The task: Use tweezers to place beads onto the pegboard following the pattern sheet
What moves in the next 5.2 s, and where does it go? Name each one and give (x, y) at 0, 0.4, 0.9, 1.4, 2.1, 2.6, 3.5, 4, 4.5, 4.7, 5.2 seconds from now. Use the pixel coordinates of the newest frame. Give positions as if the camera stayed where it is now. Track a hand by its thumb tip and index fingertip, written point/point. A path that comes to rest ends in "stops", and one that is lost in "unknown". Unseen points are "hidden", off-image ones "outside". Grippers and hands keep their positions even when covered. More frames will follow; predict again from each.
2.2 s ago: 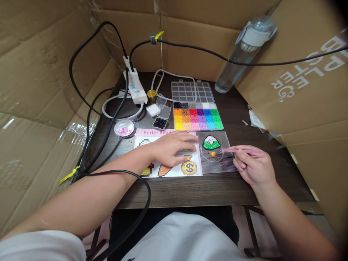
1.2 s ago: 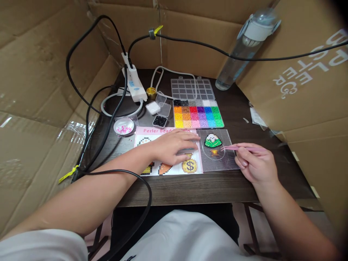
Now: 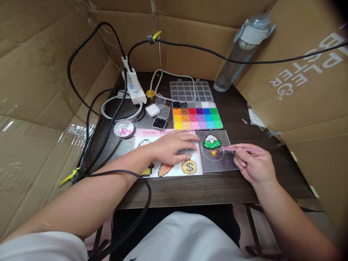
pink tweezers: (239, 149) (239, 150) (240, 149) (242, 149) (199, 110) (197, 104) (194, 108) stops
right hand: (234, 148)/(232, 147) (234, 148)/(232, 148) (235, 147)/(233, 147) (236, 147)/(233, 147) (193, 108)/(193, 111) (191, 104)/(190, 107) (189, 107)/(187, 109) stops

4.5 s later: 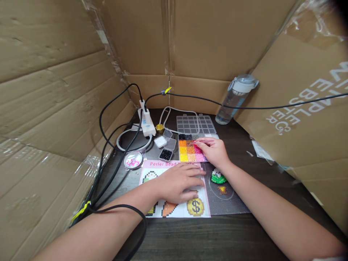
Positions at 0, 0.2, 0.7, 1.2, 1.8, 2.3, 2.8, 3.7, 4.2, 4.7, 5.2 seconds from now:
pink tweezers: (200, 141) (200, 142) (201, 142) (211, 140) (258, 193) (257, 195) (257, 196) (256, 194) (256, 194) (260, 185) (206, 141)
left hand: (198, 198)/(204, 189) (198, 198)/(205, 188) (198, 198)/(204, 189) (197, 197)/(204, 188) (199, 192)/(206, 186) (200, 193)/(207, 186) (199, 190)/(207, 185) (199, 190)/(207, 185) (199, 190)/(207, 186) (198, 191)/(206, 187) (197, 196)/(203, 188)
right hand: (195, 141)/(194, 143) (195, 142)/(194, 143) (196, 141)/(195, 143) (206, 138)/(204, 140) (251, 192)/(248, 191) (249, 195)/(246, 193) (247, 194)/(243, 191) (247, 193)/(243, 190) (246, 193)/(243, 191) (252, 183)/(247, 180) (199, 140)/(199, 141)

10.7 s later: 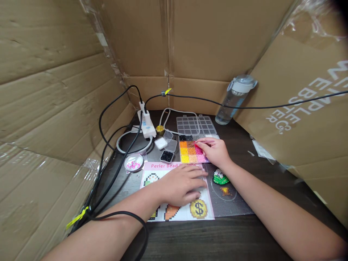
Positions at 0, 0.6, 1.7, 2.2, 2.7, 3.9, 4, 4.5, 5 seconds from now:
pink tweezers: (201, 142) (201, 142) (201, 141) (201, 142) (201, 141) (263, 191) (262, 191) stops
right hand: (196, 142)/(195, 143) (197, 142)/(195, 143) (196, 142)/(195, 143) (196, 141)/(195, 143) (196, 141)/(195, 143) (255, 190)/(253, 189) (254, 191)/(253, 190) (252, 192)/(250, 189) (252, 191)/(249, 189)

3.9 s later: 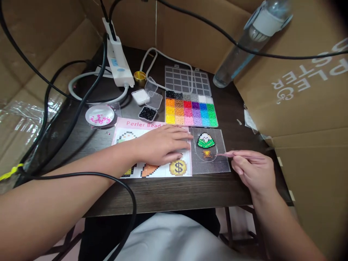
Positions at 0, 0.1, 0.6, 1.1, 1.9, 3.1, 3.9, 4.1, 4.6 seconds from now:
pink tweezers: (239, 155) (238, 156) (236, 156) (235, 155) (234, 156) (246, 152) (242, 154) stops
right hand: (232, 155)/(230, 153) (231, 155)/(229, 154) (228, 156)/(226, 154) (228, 155)/(226, 154) (226, 156)/(223, 155) (245, 151)/(245, 148) (240, 154)/(236, 151) (241, 154)/(236, 151) (238, 154)/(233, 151)

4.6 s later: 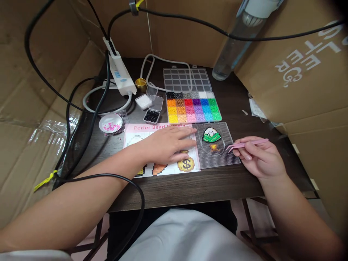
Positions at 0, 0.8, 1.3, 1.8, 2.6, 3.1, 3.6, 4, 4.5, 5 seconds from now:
pink tweezers: (247, 144) (245, 144) (244, 144) (244, 145) (244, 146) (244, 146) (244, 146) (256, 115) (192, 94) (190, 98)
left hand: (188, 156)/(195, 146) (182, 157)/(190, 150) (183, 158)/(192, 146) (183, 156)/(192, 146) (183, 157)/(192, 146) (177, 157)/(192, 147) (178, 158)/(192, 147) (174, 161)/(190, 148) stops
right hand: (244, 144)/(239, 142) (242, 145)/(237, 143) (239, 147)/(235, 144) (239, 147)/(234, 145) (238, 148)/(233, 146) (239, 148)/(233, 146) (238, 148)/(233, 146) (244, 117)/(239, 118) (185, 92)/(183, 97) (184, 97)/(182, 101)

